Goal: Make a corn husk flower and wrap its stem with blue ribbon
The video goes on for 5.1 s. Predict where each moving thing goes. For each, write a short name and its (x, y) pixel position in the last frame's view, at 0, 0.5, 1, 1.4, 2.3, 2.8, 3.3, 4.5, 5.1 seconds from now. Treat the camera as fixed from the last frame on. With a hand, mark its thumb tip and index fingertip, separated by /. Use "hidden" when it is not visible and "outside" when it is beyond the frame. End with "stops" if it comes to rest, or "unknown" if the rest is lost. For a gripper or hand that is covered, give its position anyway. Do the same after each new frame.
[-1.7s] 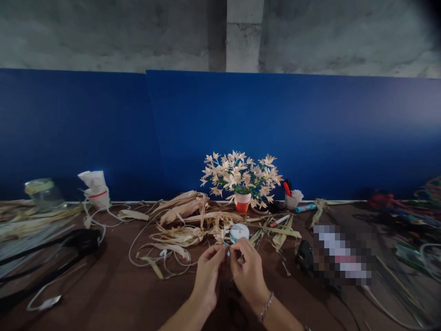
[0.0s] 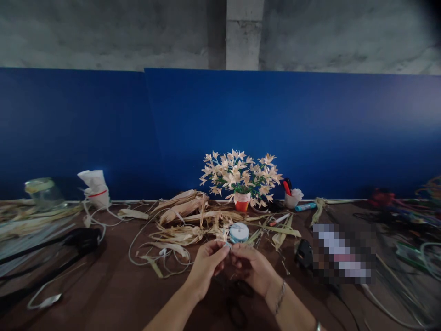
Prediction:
corn husk flower with thin stem: (223, 237) (220, 237) (219, 237) (218, 236) (228, 246) (229, 249) (239, 271) (236, 269) (232, 263)
light blue ribbon: (228, 246) (228, 248) (227, 248) (227, 247) (236, 252) (235, 253) (235, 258) (235, 257) (236, 268)
left hand: (229, 246)/(228, 252) (227, 247)/(227, 252) (228, 245)/(228, 251) (224, 245)/(223, 252) (228, 251)/(228, 253) (231, 248)/(227, 249) (233, 255)/(229, 258) (233, 255)/(229, 257) (229, 251)/(230, 251)
right hand: (232, 252)/(235, 256) (234, 250)/(232, 257) (234, 251)/(231, 258) (235, 248)/(229, 247) (237, 252)/(232, 255) (237, 250)/(233, 252) (236, 263)/(235, 265) (235, 262)/(234, 264) (235, 254)/(231, 257)

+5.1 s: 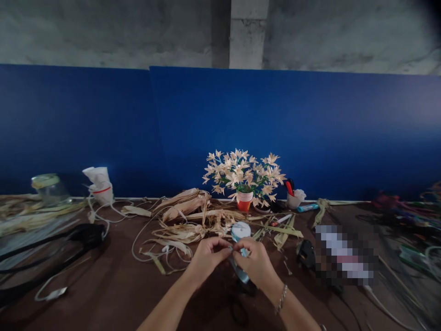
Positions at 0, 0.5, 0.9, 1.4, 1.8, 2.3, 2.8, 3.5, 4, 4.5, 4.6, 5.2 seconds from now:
corn husk flower with thin stem: (234, 261) (236, 267) (234, 267) (237, 268) (235, 265) (235, 270) (236, 268) (235, 257) (230, 255) (234, 259) (234, 259) (235, 256)
light blue ribbon: (238, 267) (237, 272) (238, 272) (236, 274) (238, 271) (235, 272) (234, 271) (231, 262) (234, 252) (237, 259) (237, 258) (233, 260)
left hand: (232, 249)/(232, 249) (233, 254)/(231, 257) (233, 252)/(231, 254) (233, 253)/(230, 258) (232, 251)/(232, 252) (233, 253)/(230, 258) (232, 253)/(230, 257) (228, 249)/(233, 249) (230, 242)/(230, 249) (235, 252)/(234, 258) (235, 255)/(235, 257) (233, 249)/(232, 252)
right hand: (237, 253)/(233, 256) (236, 262)/(234, 265) (236, 258)/(235, 262) (234, 262)/(233, 265) (234, 256)/(234, 261) (231, 260)/(232, 265) (233, 259)/(234, 266) (237, 250)/(235, 256) (240, 244)/(235, 243) (235, 246)/(233, 251) stops

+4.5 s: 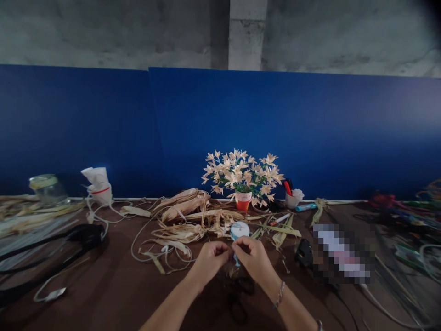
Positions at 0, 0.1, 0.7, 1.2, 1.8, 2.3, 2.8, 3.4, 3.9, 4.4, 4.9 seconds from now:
corn husk flower with thin stem: (233, 258) (233, 258) (234, 255) (234, 254) (237, 256) (245, 268) stops
black hot glue gun: (307, 257) (307, 257) (307, 257) (307, 257) (307, 257) (305, 255) (260, 259) (257, 262) stops
right hand: (234, 245)/(232, 251) (234, 244)/(233, 251) (232, 246)/(231, 249) (235, 246)/(231, 251) (240, 246)/(234, 250) (317, 268)/(314, 260) (256, 262)/(258, 261) (254, 264)/(261, 270) stops

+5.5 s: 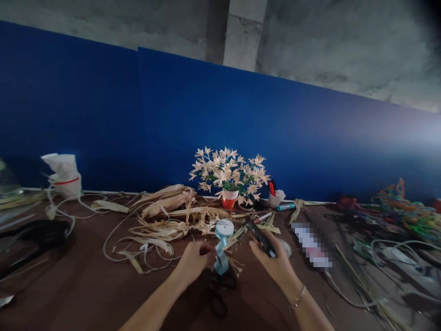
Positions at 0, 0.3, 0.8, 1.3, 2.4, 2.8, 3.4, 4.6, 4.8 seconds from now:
corn husk flower with thin stem: (234, 265) (233, 264) (223, 255) (222, 261) (222, 262) (222, 263) (221, 260) stops
black hot glue gun: (262, 239) (280, 251) stops
left hand: (217, 254)/(217, 258) (218, 251)/(219, 255) (219, 252)/(220, 256) (217, 253)/(220, 252) (216, 258)/(222, 266) (219, 251)/(222, 255) (218, 251)/(222, 252) (220, 256)/(221, 256) (221, 257)/(227, 256)
right hand: (256, 245)/(257, 237) (289, 264)/(289, 255) (222, 254)/(220, 244) (222, 247)/(223, 255) stops

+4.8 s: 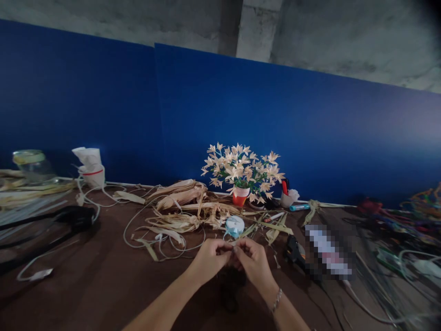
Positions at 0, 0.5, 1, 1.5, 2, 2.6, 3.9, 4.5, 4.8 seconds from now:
corn husk flower with thin stem: (232, 254) (232, 255) (232, 257) (226, 257) (225, 256) (215, 240) (214, 237) (223, 246) (226, 250)
light blue ribbon: (232, 244) (231, 246) (232, 246) (233, 251) (231, 250) (222, 232) (220, 227) (224, 231) (226, 236)
black-handled scissors: (228, 281) (228, 281) (228, 281) (228, 281) (228, 281) (226, 275) (248, 269) (239, 266) (238, 263)
left hand: (232, 252)/(237, 252) (228, 252)/(232, 256) (229, 247)/(228, 252) (231, 243)/(229, 245) (230, 243)/(229, 247) (217, 228)/(214, 236) (212, 229)/(213, 224) (221, 237)/(220, 233) (223, 240)/(221, 227)
right hand: (233, 246)/(234, 253) (233, 247)/(233, 253) (236, 242)/(233, 244) (254, 233)/(248, 249) (236, 244)/(234, 248) (243, 286)/(230, 269) (249, 282)/(240, 264) (238, 272)/(233, 253) (234, 268)/(231, 251)

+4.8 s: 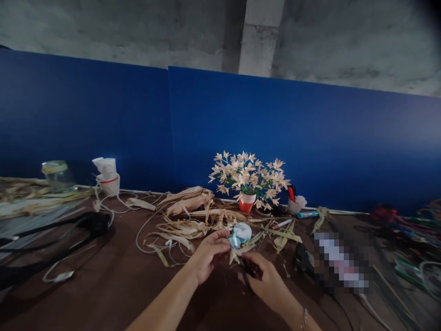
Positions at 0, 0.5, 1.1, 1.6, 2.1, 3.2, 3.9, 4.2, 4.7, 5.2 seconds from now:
corn husk flower with thin stem: (234, 257) (234, 262) (240, 263) (241, 258) (239, 261) (240, 266) (239, 268) (239, 269) (237, 269) (236, 271)
light blue ribbon: (234, 242) (234, 246) (235, 253) (235, 252) (234, 252) (234, 256) (235, 256) (234, 257) stops
black-handled scissors: (246, 269) (248, 276) (246, 274) (249, 274) (249, 276) (248, 277) (247, 276) (248, 277) (249, 278) (251, 280)
left hand: (231, 246)/(228, 234) (232, 252)/(236, 236) (232, 253)/(233, 252) (235, 250)/(230, 248) (234, 251)/(232, 249) (235, 254)/(231, 254) (235, 256)/(232, 255) (234, 256)/(231, 256) stops
right hand: (242, 275)/(239, 257) (240, 282)/(236, 266) (246, 287)/(239, 276) (244, 282)/(239, 266) (239, 279)/(238, 265) (238, 281)/(237, 269) (236, 282)/(237, 267) (235, 282)/(239, 273) (237, 286)/(239, 273) (238, 291)/(241, 276)

